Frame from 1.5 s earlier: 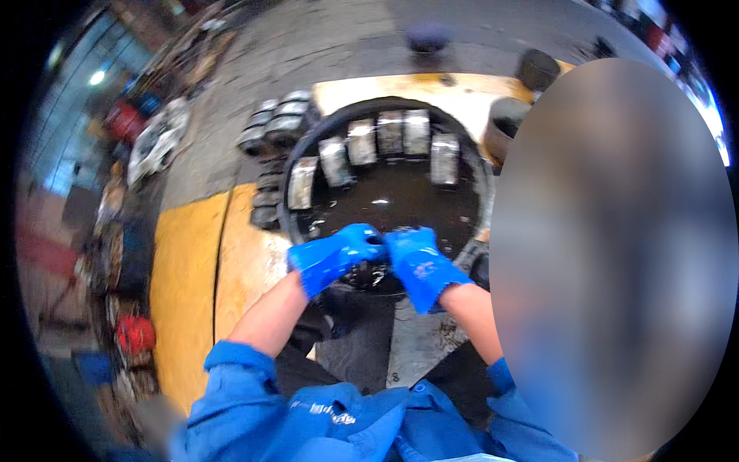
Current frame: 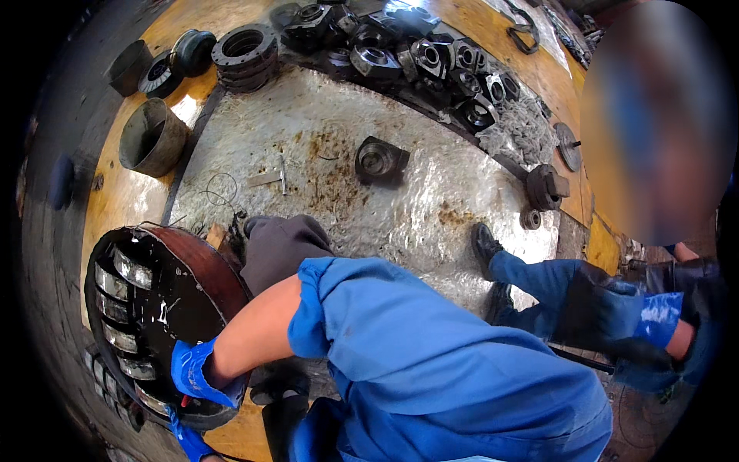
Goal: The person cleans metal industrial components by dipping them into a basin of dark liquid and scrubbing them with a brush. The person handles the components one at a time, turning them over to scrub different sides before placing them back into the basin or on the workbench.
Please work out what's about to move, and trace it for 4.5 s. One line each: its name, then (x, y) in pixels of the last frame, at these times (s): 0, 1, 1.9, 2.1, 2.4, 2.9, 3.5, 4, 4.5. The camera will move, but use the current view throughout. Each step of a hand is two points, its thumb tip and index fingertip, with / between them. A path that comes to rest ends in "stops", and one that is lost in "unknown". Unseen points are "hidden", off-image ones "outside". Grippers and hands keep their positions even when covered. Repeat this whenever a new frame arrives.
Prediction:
red-handled brush: (185, 401) (175, 393) (173, 385) (171, 383) (170, 382) (179, 363) (174, 331) (154, 326) (223, 404)
metal bearing housing: hidden hidden hidden hidden hidden (157, 385) (168, 408) (186, 428) (184, 443)
left hand: (170, 404)/(169, 405) (172, 401)/(164, 398) (175, 399)/(169, 397) (186, 398)/(179, 396) (184, 392)/(178, 392) (185, 382)/(175, 387) (191, 363)/(184, 362) (189, 365)/(175, 366) (185, 388)/(188, 372)
right hand: (216, 386)/(200, 376) (202, 389)/(197, 376) (206, 383)/(198, 371) (194, 382)/(191, 373) (183, 385)/(179, 377) (190, 361)/(191, 349) (177, 345)/(178, 331) (146, 327)/(149, 321) (219, 401)/(209, 403)

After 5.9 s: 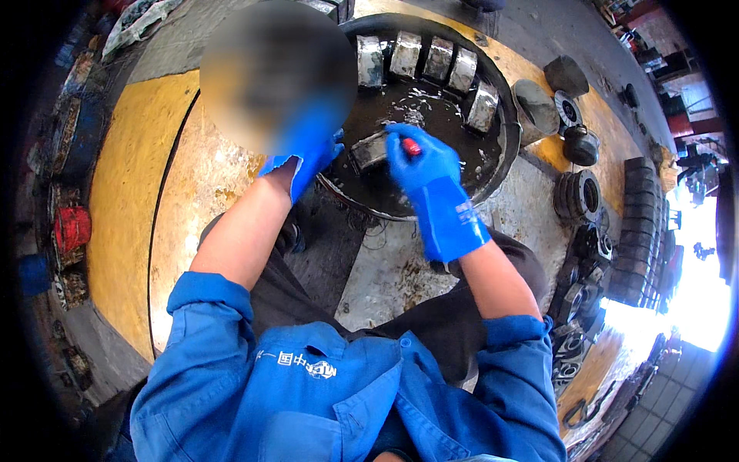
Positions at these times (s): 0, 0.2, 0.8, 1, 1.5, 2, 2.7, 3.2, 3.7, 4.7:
red-handled brush: (408, 147) (372, 163) (462, 124) (406, 137) (456, 133) (373, 148) (415, 142) (447, 136) (451, 156) (387, 165)
metal bearing housing: (372, 151) (372, 151) (372, 151) (372, 151) (392, 147) (351, 146) (371, 147) (401, 141) (388, 129) (385, 124)
left hand: (327, 106)/(336, 105) (327, 101)/(332, 101) (332, 100)/(333, 101) (337, 102)/(336, 101) (384, 127)/(365, 113) (336, 108)/(343, 107) (347, 97)/(354, 101) (379, 160)/(381, 114) (377, 142)/(381, 115) (385, 124)/(372, 115)
right hand: (393, 139)/(395, 130) (360, 157)/(360, 147) (471, 114)/(465, 116) (410, 124)/(403, 128) (464, 122)/(459, 134) (386, 149)/(385, 146) (408, 145)/(412, 144) (439, 136)/(442, 139) (456, 145)/(449, 158) (388, 171)/(387, 162)

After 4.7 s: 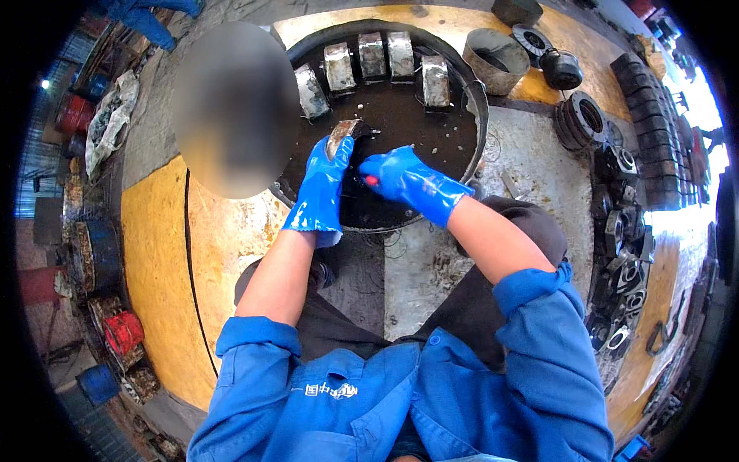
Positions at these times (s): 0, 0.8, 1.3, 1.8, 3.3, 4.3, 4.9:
red-handled brush: (369, 179) (364, 170) (364, 147) (357, 153) (352, 147) (381, 139) (382, 143)
left hand: (350, 143)/(338, 137) (341, 140)/(344, 135) (321, 135)/(338, 138) (313, 139)/(330, 142) (332, 162)/(334, 143) (337, 143)/(346, 143) (342, 139)/(345, 139)
right hand: (372, 184)/(368, 176) (360, 171)/(355, 160) (373, 135)/(359, 138) (345, 166)/(335, 162) (358, 137)/(345, 140) (371, 139)/(366, 146) (375, 139)/(366, 147)

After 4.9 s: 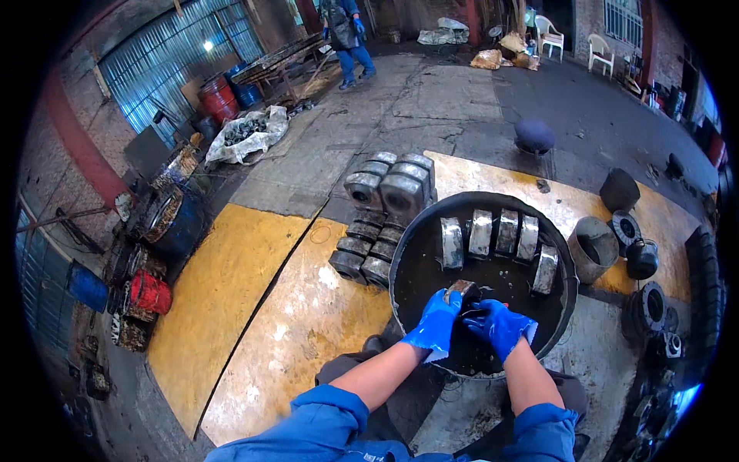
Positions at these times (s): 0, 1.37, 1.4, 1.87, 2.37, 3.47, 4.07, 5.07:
red-handled brush: (485, 307) (448, 315) (451, 308) (471, 306) (471, 306) (459, 344) (483, 309) (481, 308)
metal bearing housing: (463, 298) (454, 295) (456, 293) (456, 307) (449, 303) (454, 299) (456, 303) (460, 299)
left hand: (459, 294)/(459, 294) (458, 289)/(466, 287) (459, 289)/(468, 288) (458, 287)/(466, 295) (440, 286)/(446, 292) (446, 290)/(451, 292) (443, 291)/(450, 292) (447, 291)/(443, 289)
right hand: (481, 302)/(471, 305) (449, 318)/(449, 313) (448, 314)/(450, 310) (453, 318)/(462, 308) (467, 300)/(460, 298) (458, 329)/(454, 322) (470, 308)/(470, 301) (478, 298)/(470, 298)

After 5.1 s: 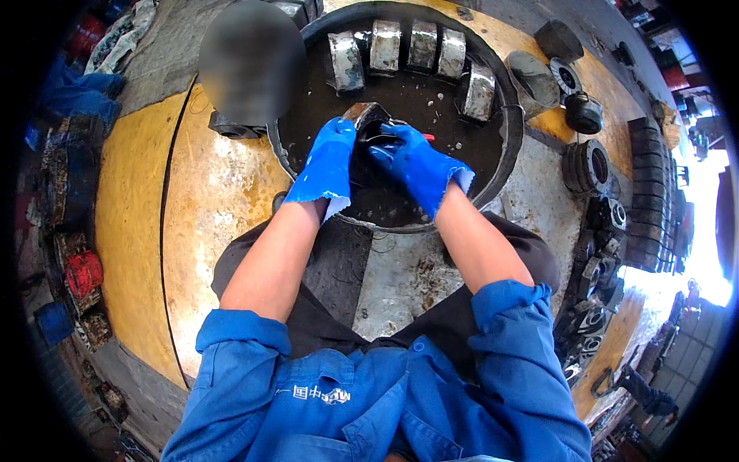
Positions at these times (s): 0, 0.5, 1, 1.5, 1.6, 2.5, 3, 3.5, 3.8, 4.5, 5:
red-handled brush: (395, 137) (387, 137) (374, 177) (376, 167) (375, 153) (399, 138) (373, 153) (407, 126) (404, 134) (412, 137) (411, 127)
left hand: (347, 122)/(342, 120) (341, 123)/(338, 123) (343, 122)/(348, 124) (350, 121)/(362, 123) (349, 119)/(361, 122) (355, 118)/(353, 121) (360, 115)/(366, 120) (374, 127)/(348, 119) (385, 130)/(357, 118) (369, 122)/(365, 117) (368, 124)/(366, 117)
right hand: (389, 126)/(378, 127) (382, 125)/(369, 127) (374, 171)/(366, 163) (371, 162)/(362, 148) (369, 155)/(365, 142) (389, 128)/(377, 127) (370, 162)/(363, 149) (385, 138)/(385, 140) (392, 146)/(395, 140) (397, 140)/(395, 149) (397, 139)/(398, 145)

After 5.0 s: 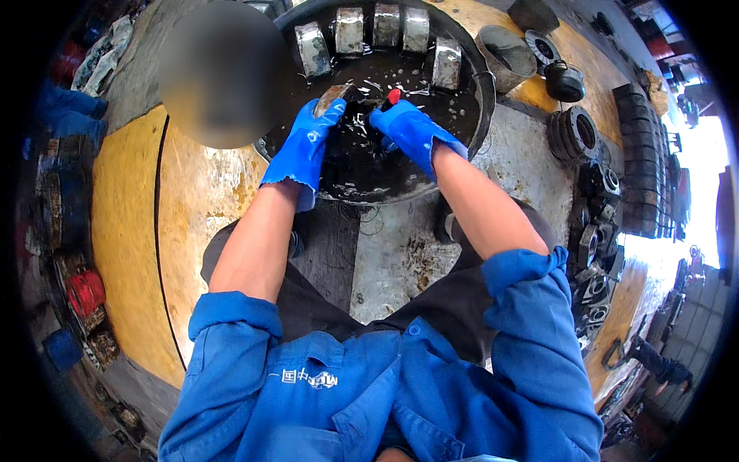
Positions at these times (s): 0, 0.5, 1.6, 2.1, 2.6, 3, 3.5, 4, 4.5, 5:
red-handled brush: (387, 104) (383, 90) (378, 88) (389, 112) (371, 114) (407, 85) (436, 84) (472, 72) (476, 77) (468, 65)
metal bearing housing: (343, 118) (334, 119) (338, 116) (328, 117) (333, 125) (337, 120) (364, 110) (370, 121) (340, 140) (332, 136)
left hand: (343, 104)/(342, 99) (321, 103)/(331, 102) (331, 105)/(338, 107) (338, 105)/(333, 105) (309, 105)/(330, 109) (341, 107)/(344, 103) (384, 112)/(366, 105) (400, 109)/(374, 92) (393, 105)/(379, 95) (372, 107)/(364, 98)
right hand: (374, 116)/(376, 123) (374, 82)/(370, 83) (366, 88)/(363, 83) (375, 116)/(380, 123) (349, 120)/(350, 133) (399, 80)/(394, 80) (428, 78)/(421, 89) (460, 73)/(455, 81) (474, 87)/(472, 86) (466, 75)/(458, 79)

